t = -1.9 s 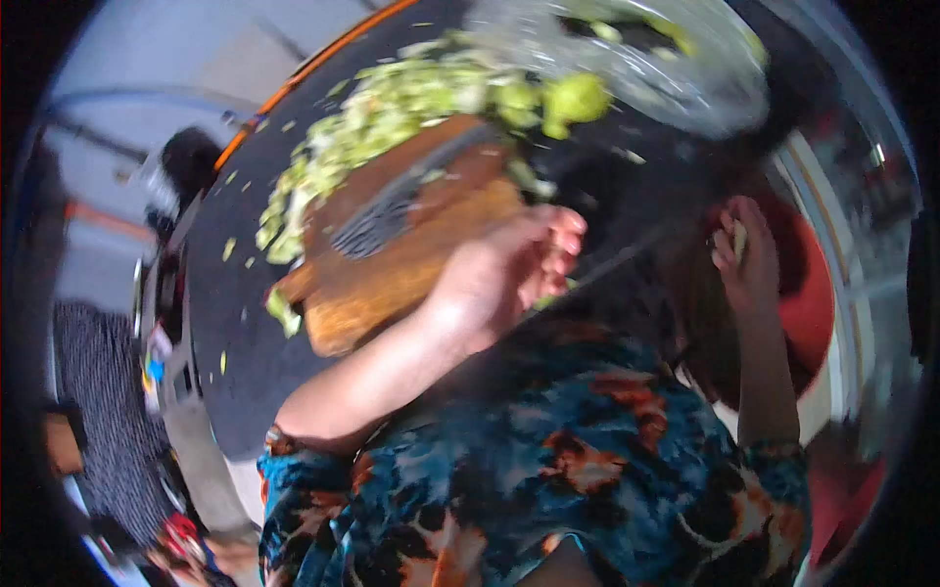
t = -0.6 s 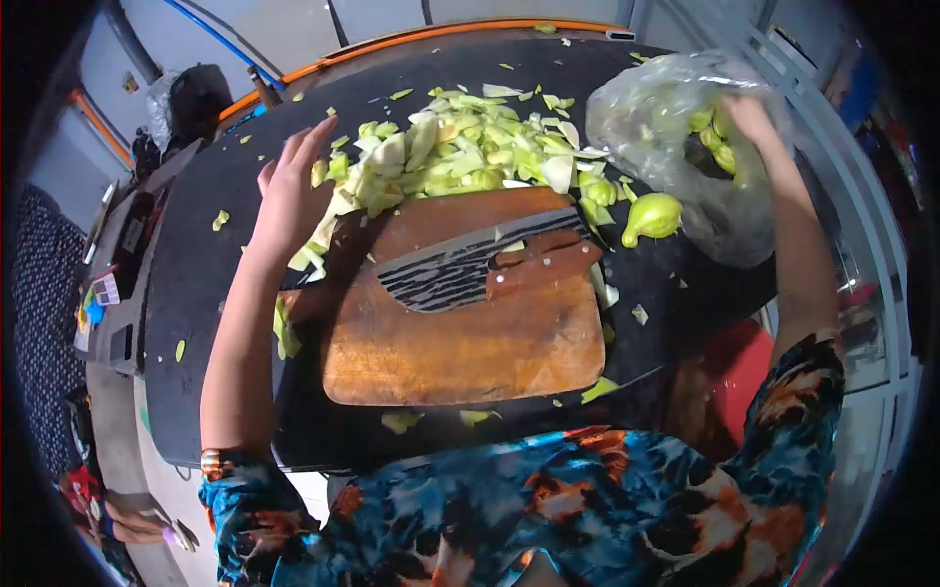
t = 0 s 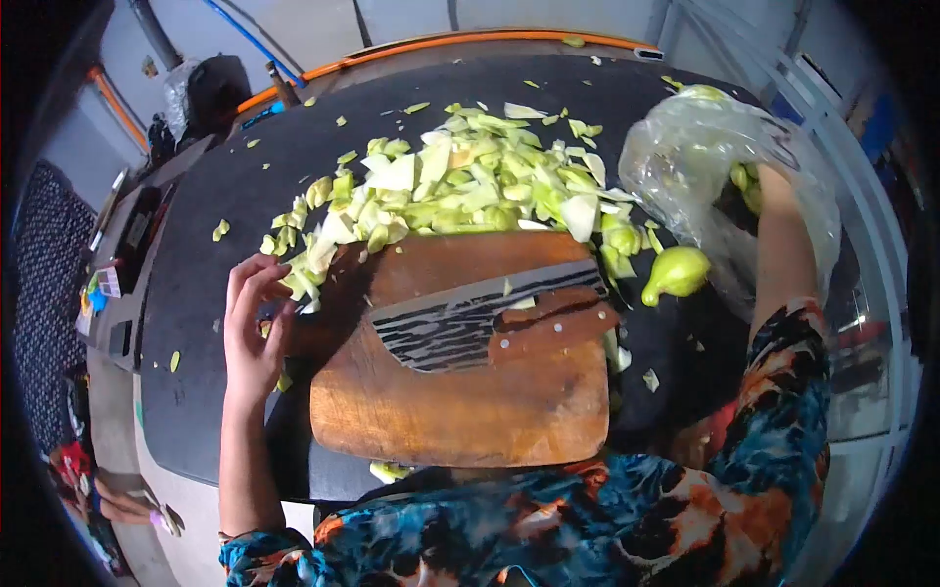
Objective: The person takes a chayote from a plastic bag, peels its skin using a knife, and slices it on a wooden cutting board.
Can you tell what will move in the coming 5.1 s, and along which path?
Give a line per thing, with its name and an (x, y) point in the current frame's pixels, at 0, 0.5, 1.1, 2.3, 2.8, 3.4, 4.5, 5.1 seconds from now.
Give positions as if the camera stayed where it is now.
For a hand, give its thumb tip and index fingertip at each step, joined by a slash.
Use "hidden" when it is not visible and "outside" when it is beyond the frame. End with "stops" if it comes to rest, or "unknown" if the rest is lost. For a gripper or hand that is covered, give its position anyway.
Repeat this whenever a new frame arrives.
cleaver with striped blade and wooden handle: (482, 317) (482, 317) (482, 317) (482, 317) hidden hidden (459, 261) (370, 205)
large green chayote: hidden hidden hidden (759, 207) (397, 418) (333, 333) (581, 173) (487, 245)
clear plastic bag of chayotes: (723, 188) (724, 191) (728, 190) (745, 249) stops
left hand: (286, 309)/(286, 272) (314, 297)/(316, 269) (305, 304)/(308, 280) (318, 359)/(325, 334) (423, 453)/(360, 362) (367, 371)/(326, 292) (459, 286)/(437, 270) (386, 350)/(355, 295)
right hand: (750, 151)/(744, 158) (765, 175)/(761, 185) (773, 202)/(769, 215) (770, 183)/(768, 206) (439, 465)/(421, 357) (525, 297)/(566, 271) (554, 203)/(592, 143) (465, 292)/(495, 213)

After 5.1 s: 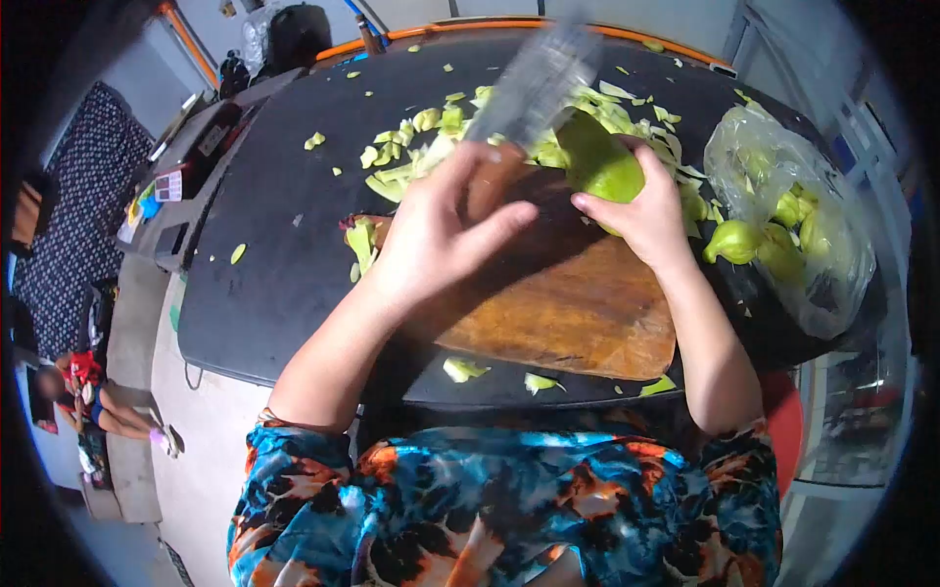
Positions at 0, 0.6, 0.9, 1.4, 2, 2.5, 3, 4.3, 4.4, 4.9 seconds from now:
cleaver with striped blade and wooden handle: (521, 106) (606, 180) (573, 155) (450, 82) (588, 181) (592, 194) (486, 103) (500, 79) (435, 63) (587, 198)
large green chayote: (601, 164) (592, 126) (621, 153) (685, 133) (592, 110) (583, 125) (564, 204) (592, 174) (601, 172) (608, 131)
left hand: (523, 212)/(503, 165) (553, 268)/(533, 243) (518, 204)/(505, 190) (433, 126)/(459, 144) (565, 268)/(536, 241) (571, 283)/(538, 254) (492, 158)/(470, 152) (486, 130)/(472, 141) (422, 106)/(430, 132) (570, 269)/(520, 244)
right hand: (578, 198)/(609, 143) (593, 203)/(614, 154) (601, 186)/(638, 134) (714, 133)/(681, 121) (682, 164)/(627, 143) (649, 180)/(599, 166) (582, 240)/(544, 196) (590, 207)/(577, 175) (607, 199)/(577, 162) (642, 178)/(611, 164)

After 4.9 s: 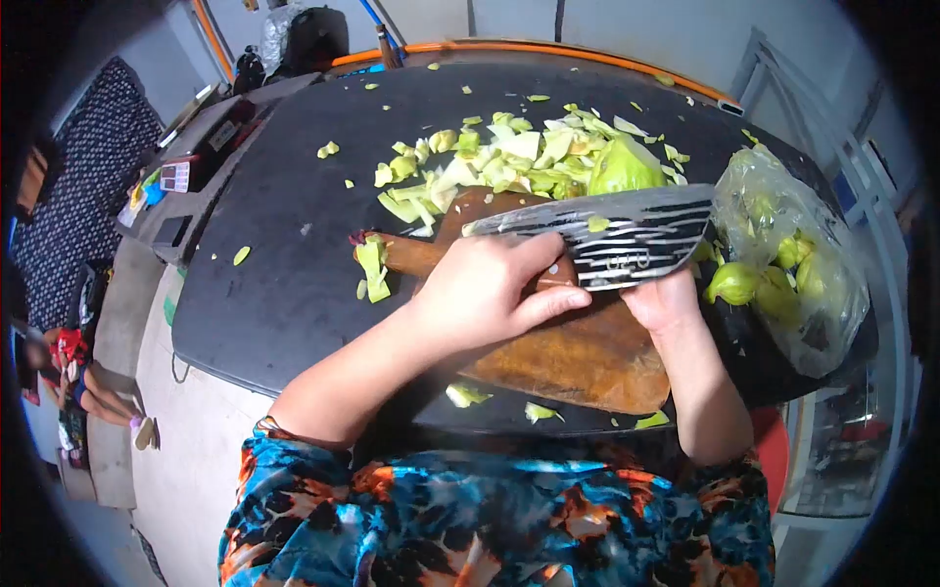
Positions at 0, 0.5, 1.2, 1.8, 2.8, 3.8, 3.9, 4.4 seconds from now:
cleaver with striped blade and wooden handle: (602, 238) (495, 113) (606, 240) (580, 184) (598, 247) (462, 105) (515, 126) (599, 256)
large green chayote: (626, 173) (600, 230) (630, 171) (630, 227) (618, 182) (592, 237) (596, 228) (608, 189)
left hand: (585, 308)/(538, 280) (478, 165)/(467, 180) (577, 309)/(538, 269) (550, 252)/(515, 238) (569, 309)/(536, 269) (454, 156)/(440, 169) (495, 190)/(480, 193) (572, 318)/(539, 283)
right hand: (654, 221)/(626, 205) (611, 262)/(580, 223) (671, 217)/(629, 201) (676, 202)/(620, 195) (627, 248)/(608, 220) (597, 287)/(568, 242) (604, 273)/(569, 237) (629, 241)/(620, 219)

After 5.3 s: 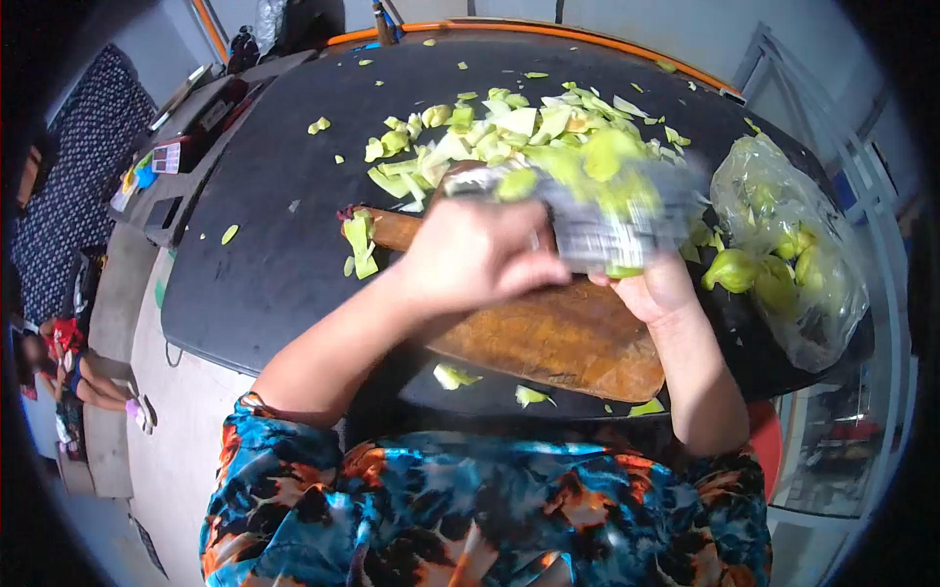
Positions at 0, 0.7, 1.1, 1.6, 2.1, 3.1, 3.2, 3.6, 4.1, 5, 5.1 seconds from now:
cleaver with striped blade and wooden handle: (590, 213) (603, 231) (549, 147) (463, 81) (438, 91) (590, 227) (585, 207) (593, 205) (480, 93) (507, 117) (505, 94)
large green chayote: (614, 176) (630, 160) (603, 135) (581, 116) (576, 229) (621, 162) (618, 164) (610, 184) (597, 215) (588, 220) (605, 208)
left hand: (553, 251)/(513, 228) (567, 297)/(522, 259) (517, 198)/(487, 198) (449, 131)/(451, 162) (443, 119)/(449, 164) (568, 287)/(529, 257) (565, 253)/(529, 233) (565, 274)/(517, 246) (484, 140)/(459, 145) (511, 180)/(470, 174) (501, 165)/(460, 169)
right hand: (626, 217)/(590, 197) (657, 199)/(621, 180) (625, 218)/(622, 210) (571, 108)/(568, 84) (599, 278)/(551, 224) (642, 186)/(632, 152) (602, 211)/(604, 173) (633, 201)/(611, 186) (600, 236)/(585, 188) (594, 252)/(573, 201) (606, 233)/(593, 186)

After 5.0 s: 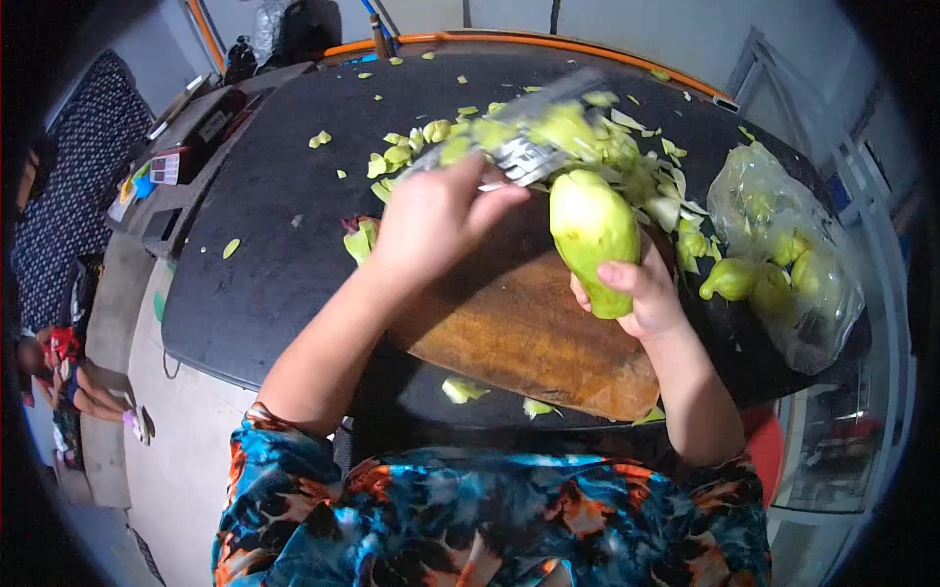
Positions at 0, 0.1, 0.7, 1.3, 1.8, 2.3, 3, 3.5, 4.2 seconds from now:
cleaver with striped blade and wooden handle: (517, 138) (516, 116) (529, 176) (537, 218) (622, 246) (542, 151) (559, 240) (544, 256) (526, 301)
large green chayote: (595, 238) (610, 225) (588, 219) (652, 230) (632, 216) (606, 269) (507, 160) (482, 180) (598, 190)
left hand: (519, 199)/(479, 192) (510, 184)/(468, 188) (494, 154)/(565, 225) (524, 257)/(511, 223) (581, 308)/(563, 267) (538, 213)/(523, 190) (432, 137)/(528, 160) (416, 137)/(507, 149) (575, 153)/(578, 153)
right hand: (602, 270)/(580, 219) (612, 250)/(597, 204) (579, 258)/(604, 163) (632, 241)/(660, 199) (623, 245)/(639, 206) (580, 294)/(603, 235) (589, 216)/(612, 131) (548, 232)/(589, 209) (653, 174)/(588, 167)

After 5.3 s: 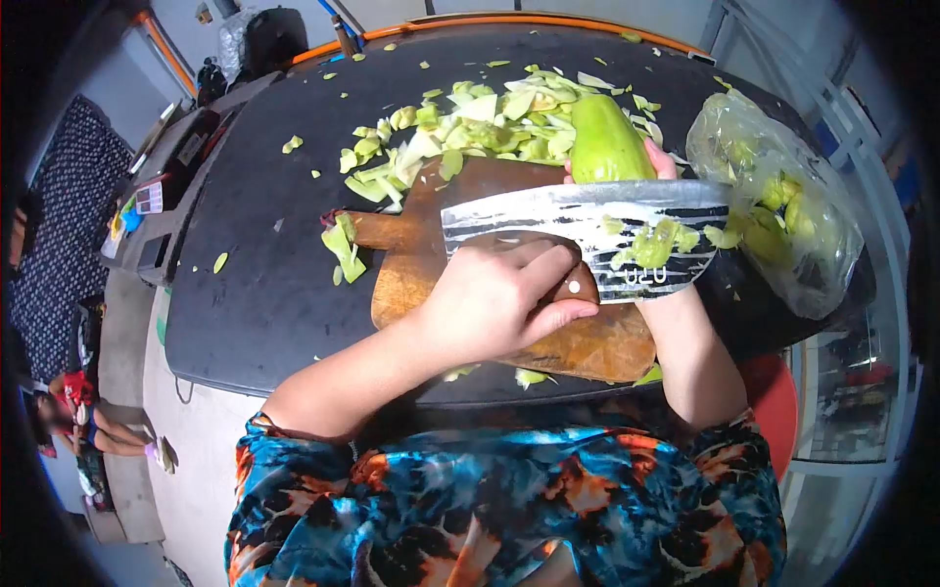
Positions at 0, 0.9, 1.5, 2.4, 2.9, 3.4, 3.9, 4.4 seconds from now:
cleaver with striped blade and wooden handle: (595, 238) (569, 175) (596, 233) (558, 174) (582, 210) (509, 125) (597, 253) (596, 258)
large green chayote: (608, 150) (606, 164) (595, 154) (595, 200) (580, 140) (586, 180) (596, 160) (599, 166)
left hand: (580, 317)/(556, 282) (562, 224)/(531, 207) (582, 307)/(553, 282) (552, 239)/(519, 228) (572, 287)/(531, 266) (498, 182)/(487, 178) (586, 325)/(563, 283) (573, 331)/(562, 280)
right hand: (652, 143)/(584, 138) (652, 155)/(605, 139) (646, 152)/(595, 145) (638, 169)/(587, 170) (654, 180)/(606, 160) (644, 155)/(582, 144) stops

